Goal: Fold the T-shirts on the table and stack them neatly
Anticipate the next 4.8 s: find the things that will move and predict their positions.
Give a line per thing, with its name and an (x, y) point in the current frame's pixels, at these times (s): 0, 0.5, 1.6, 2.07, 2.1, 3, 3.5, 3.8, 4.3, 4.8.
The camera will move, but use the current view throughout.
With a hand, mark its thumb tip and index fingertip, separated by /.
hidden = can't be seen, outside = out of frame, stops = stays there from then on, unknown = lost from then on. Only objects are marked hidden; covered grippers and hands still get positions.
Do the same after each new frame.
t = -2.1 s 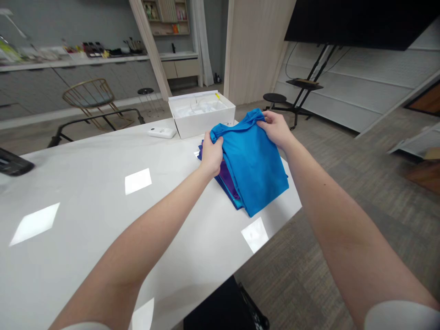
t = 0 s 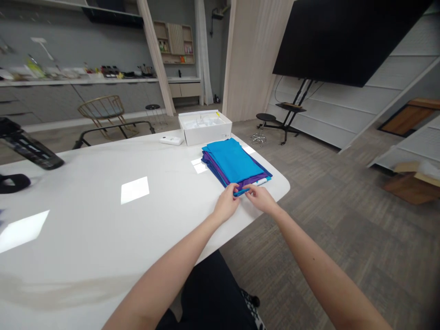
lavender printed T-shirt: hidden outside outside outside outside (53, 222) (54, 223) (44, 222) (25, 224) (19, 250)
left hand: (238, 198)/(239, 188) (181, 222)/(187, 222) outside outside outside (109, 223)/(106, 212) (102, 218)/(109, 215) (113, 212)/(118, 212) (99, 231)/(106, 233) (105, 224)/(103, 220)
right hand: (246, 193)/(242, 189) (183, 209)/(181, 211) outside outside outside (145, 191)/(147, 188) (149, 201)/(150, 200) (141, 215)/(144, 211) (139, 204)/(135, 205) (108, 238)/(108, 236)

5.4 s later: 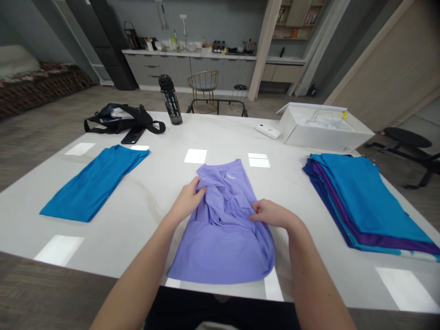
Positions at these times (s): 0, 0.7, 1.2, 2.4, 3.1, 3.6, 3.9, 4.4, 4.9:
lavender printed T-shirt: (223, 225) (208, 218) (205, 220) (203, 222) (203, 213) (205, 208) (206, 206) (208, 206) (211, 204)
left hand: (205, 188)/(205, 188) (201, 188)/(203, 180) (223, 201)/(227, 200) (203, 189)/(204, 188) (185, 178)/(180, 168) (167, 170)/(167, 170) (150, 170)/(142, 164) (200, 183)/(202, 177) (208, 165)/(201, 164)
right hand: (249, 218)/(258, 218) (240, 195)/(247, 195) (234, 202)/(233, 200) (239, 195)/(237, 195) (231, 199)/(232, 188) (287, 182)/(281, 176) (308, 186)/(308, 178) (245, 188)/(241, 182) (229, 166)/(233, 167)

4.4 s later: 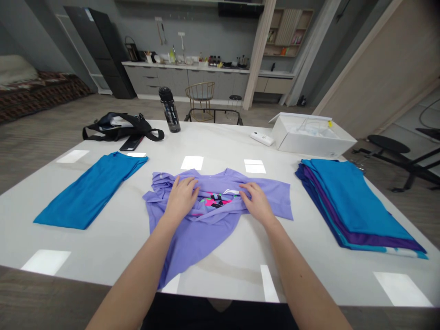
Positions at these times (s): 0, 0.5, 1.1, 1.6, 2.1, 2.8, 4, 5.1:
lavender printed T-shirt: (206, 211) (209, 209) (212, 196) (213, 189) (211, 187) (215, 191) (219, 194) (227, 211)
left hand: (198, 188)/(201, 182) (206, 171)/(199, 170) (216, 154)/(206, 148) (215, 151)/(213, 149) (219, 184)/(221, 175) (200, 198)/(205, 193) (220, 222)/(222, 214) (246, 285)/(248, 269)
right hand: (241, 192)/(238, 187) (226, 172)/(230, 173) (229, 154)/(236, 149) (231, 147)/(234, 144) (218, 187)/(218, 181) (253, 196)/(249, 194) (237, 209)/(231, 208) (281, 281)/(272, 273)

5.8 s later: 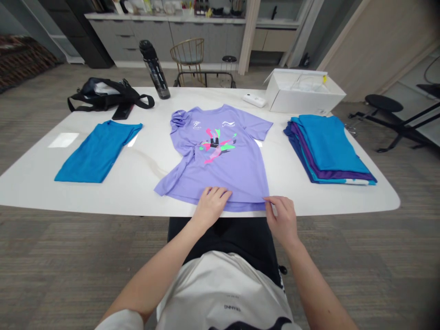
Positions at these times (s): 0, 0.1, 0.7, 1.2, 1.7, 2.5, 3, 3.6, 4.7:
lavender printed T-shirt: (219, 156) (219, 156) (217, 154) (217, 154) (215, 155) (215, 155) (215, 159) (215, 159) (215, 169)
left hand: (224, 199)/(231, 194) (215, 198)/(224, 193) (173, 193)/(179, 180) (167, 198)/(175, 194) (152, 200)/(157, 193) (150, 199)/(158, 191) (148, 207)/(157, 203) (175, 172)/(176, 174) unknown
right hand: (268, 204)/(263, 200) (270, 204)/(264, 200) (278, 200)/(274, 200) (275, 202)/(271, 197) (276, 203)/(274, 195) (288, 197)/(279, 194) (286, 205)/(282, 204) (254, 169)/(254, 170) (249, 125)/(252, 126)

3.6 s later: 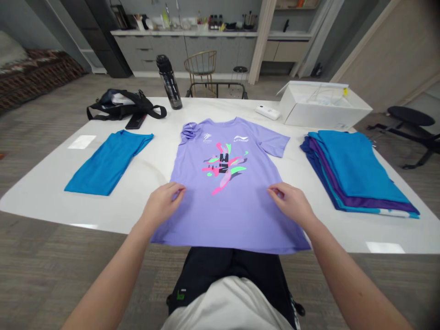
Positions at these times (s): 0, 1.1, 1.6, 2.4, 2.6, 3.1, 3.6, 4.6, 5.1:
lavender printed T-shirt: (227, 177) (224, 183) (222, 177) (225, 169) (225, 168) stops
right hand: (270, 191)/(269, 191) (262, 138)/(265, 139) (234, 125)/(236, 124) (232, 118)/(236, 117) (233, 118)/(236, 116) (238, 114)/(238, 110) (240, 113)/(241, 113) (257, 123)/(259, 124) (265, 122)/(266, 122)

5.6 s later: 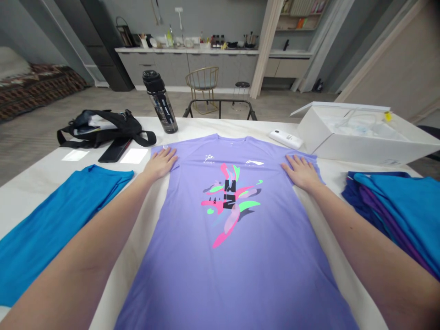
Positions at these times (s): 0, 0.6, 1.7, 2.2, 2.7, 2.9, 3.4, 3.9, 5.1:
lavender printed T-shirt: (230, 215) (235, 225) (243, 266) (241, 255) (242, 258) (244, 269) (243, 269) (242, 267) (240, 262)
left hand: (175, 157)/(175, 150) (215, 216)/(213, 196) outside outside outside outside outside outside outside/(200, 292)
right hand: (283, 164)/(287, 156) (273, 217)/(270, 199) outside outside outside outside outside outside outside/(316, 321)

